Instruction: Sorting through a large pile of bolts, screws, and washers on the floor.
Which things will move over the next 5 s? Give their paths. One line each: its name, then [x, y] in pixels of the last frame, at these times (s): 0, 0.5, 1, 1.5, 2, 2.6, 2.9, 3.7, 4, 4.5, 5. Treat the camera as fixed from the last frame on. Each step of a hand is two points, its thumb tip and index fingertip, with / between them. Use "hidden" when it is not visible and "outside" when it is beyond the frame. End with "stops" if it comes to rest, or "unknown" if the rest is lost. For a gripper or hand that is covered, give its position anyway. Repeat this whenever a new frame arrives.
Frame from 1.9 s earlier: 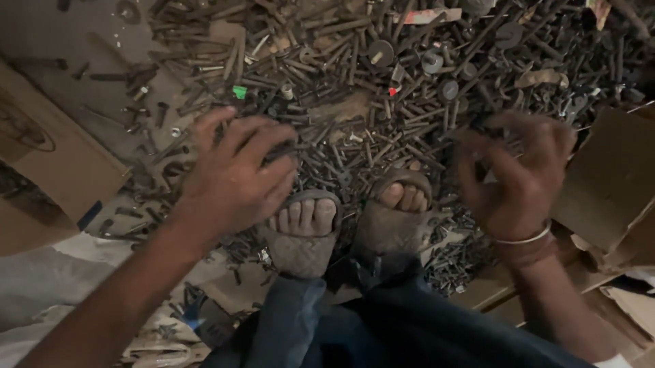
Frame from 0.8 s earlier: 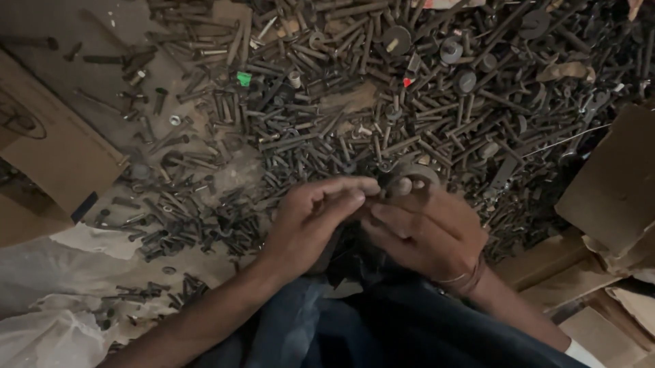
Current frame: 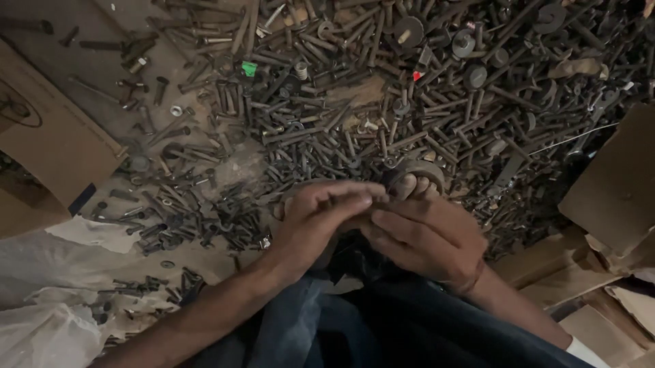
handful of dark bolts: [310, 172] [313, 185] [316, 198] [288, 180] [279, 166] [267, 164] [266, 157] [316, 176] [323, 181] [322, 190] [305, 179]
left hand: [363, 197]/[381, 191] [351, 190]/[372, 193] [336, 189]/[347, 174] [308, 171]/[304, 161] [307, 150]/[315, 137] [293, 138]/[309, 151] [290, 134]/[306, 144] [313, 152]/[327, 163] [316, 159]/[333, 166] [317, 168]/[342, 170] [293, 148]/[311, 163]
right hand: [372, 228]/[379, 214] [364, 222]/[362, 221] [371, 171]/[379, 171] [344, 124]/[353, 112] [343, 135]/[347, 126] [323, 71]/[319, 46] [329, 65]/[302, 49] [333, 174]/[339, 142] [342, 182]/[352, 155] [332, 197]/[340, 176] [329, 175]/[340, 162]

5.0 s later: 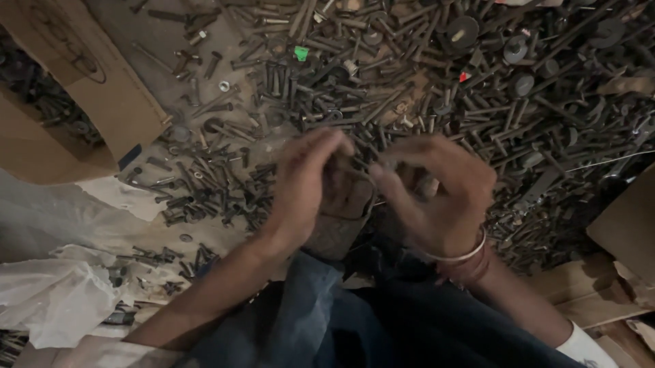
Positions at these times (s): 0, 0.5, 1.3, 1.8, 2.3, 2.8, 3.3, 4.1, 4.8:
left hand: [335, 137]/[350, 154] [297, 111]/[313, 141] [307, 115]/[325, 137] [310, 120]/[328, 136] [323, 127]/[345, 146] [307, 118]/[320, 145] [310, 119]/[322, 146] [310, 114]/[327, 138] [311, 113]/[325, 136]
right hand: [373, 164]/[387, 152] [383, 95]/[386, 79] [393, 84]/[396, 77] [403, 82]/[402, 74] [358, 170]/[338, 146] [374, 139]/[356, 110] [390, 103]/[370, 66] [434, 113]/[433, 82] [460, 168]/[467, 144]

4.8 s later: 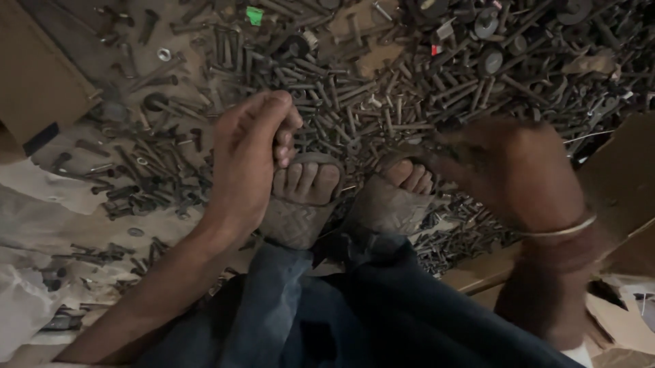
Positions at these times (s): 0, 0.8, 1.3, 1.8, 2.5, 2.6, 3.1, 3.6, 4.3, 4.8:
right hand: [433, 160]/[440, 135] [409, 166]/[432, 98] [416, 156]/[419, 109] [425, 134]/[421, 108] [481, 114]/[486, 116] [514, 94]/[518, 88] [397, 142]/[391, 108] [366, 143]/[387, 74] [359, 156]/[369, 97] [345, 156]/[344, 108]

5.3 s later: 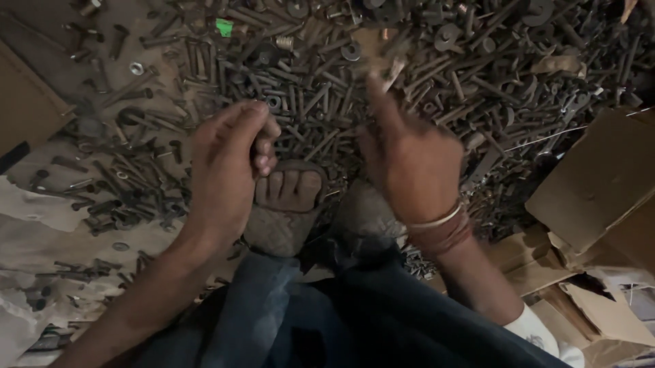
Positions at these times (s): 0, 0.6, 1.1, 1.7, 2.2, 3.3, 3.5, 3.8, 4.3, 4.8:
long red and white paper strip: hidden hidden hidden outside outside [357, 137] stops
right hand: [363, 126]/[380, 73] [359, 144]/[396, 85] [429, 98]/[443, 61] [327, 124]/[347, 56] [407, 31]/outside [433, 28]/[432, 19] [386, 79]/[389, 69] [376, 40]/outside [337, 78]/[331, 38] [325, 126]/[305, 86]

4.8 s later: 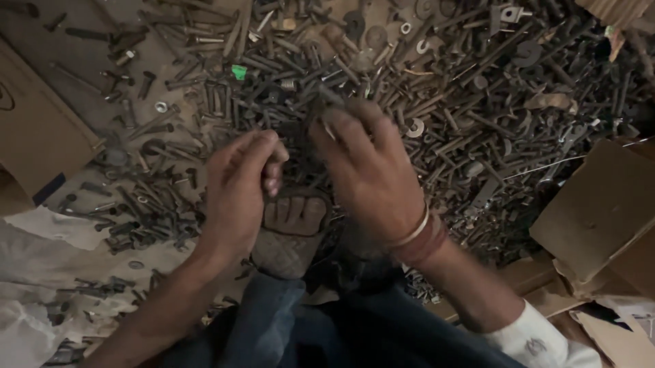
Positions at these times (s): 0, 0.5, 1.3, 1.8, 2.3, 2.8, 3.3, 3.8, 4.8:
handful of dark bolts: hidden hidden hidden [270, 158] [292, 174] [300, 183] hidden hidden hidden
left hand: [262, 136]/[279, 160] [264, 133]/[283, 154] [281, 137]/[292, 143] [303, 152]/[300, 131] [315, 180]/[318, 162] [328, 194]/[334, 180] [317, 167]/[328, 159] [281, 141]/[296, 159] [280, 142]/[276, 178]
right hand: [335, 155]/[318, 121] [363, 136]/[370, 134] [327, 88]/[335, 75] [314, 151]/[317, 134] [315, 179]/[320, 152] [331, 179]/[334, 160] [346, 186]/[346, 168] [429, 70]/[472, 13] [427, 73]/[455, 18]

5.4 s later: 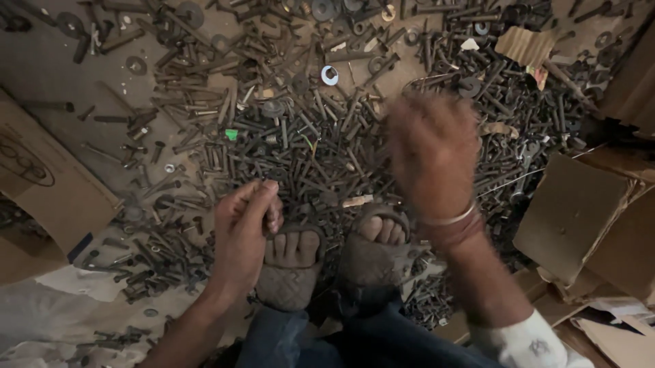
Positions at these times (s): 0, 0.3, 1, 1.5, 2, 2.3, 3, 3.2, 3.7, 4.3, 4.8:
crumpled beige paper scrap: hidden hidden hidden hidden hidden hidden [351, 156] [312, 164] stops
right hand: [398, 120]/[394, 104] [397, 107]/[396, 87] [400, 169]/[406, 145] [312, 227]/[296, 200] [451, 155]/[464, 142] [444, 145]/[493, 116] [351, 205]/[338, 175] [425, 151]/[426, 144] [359, 160]/[374, 123] [410, 153]/[410, 145] [384, 176]/[396, 151]

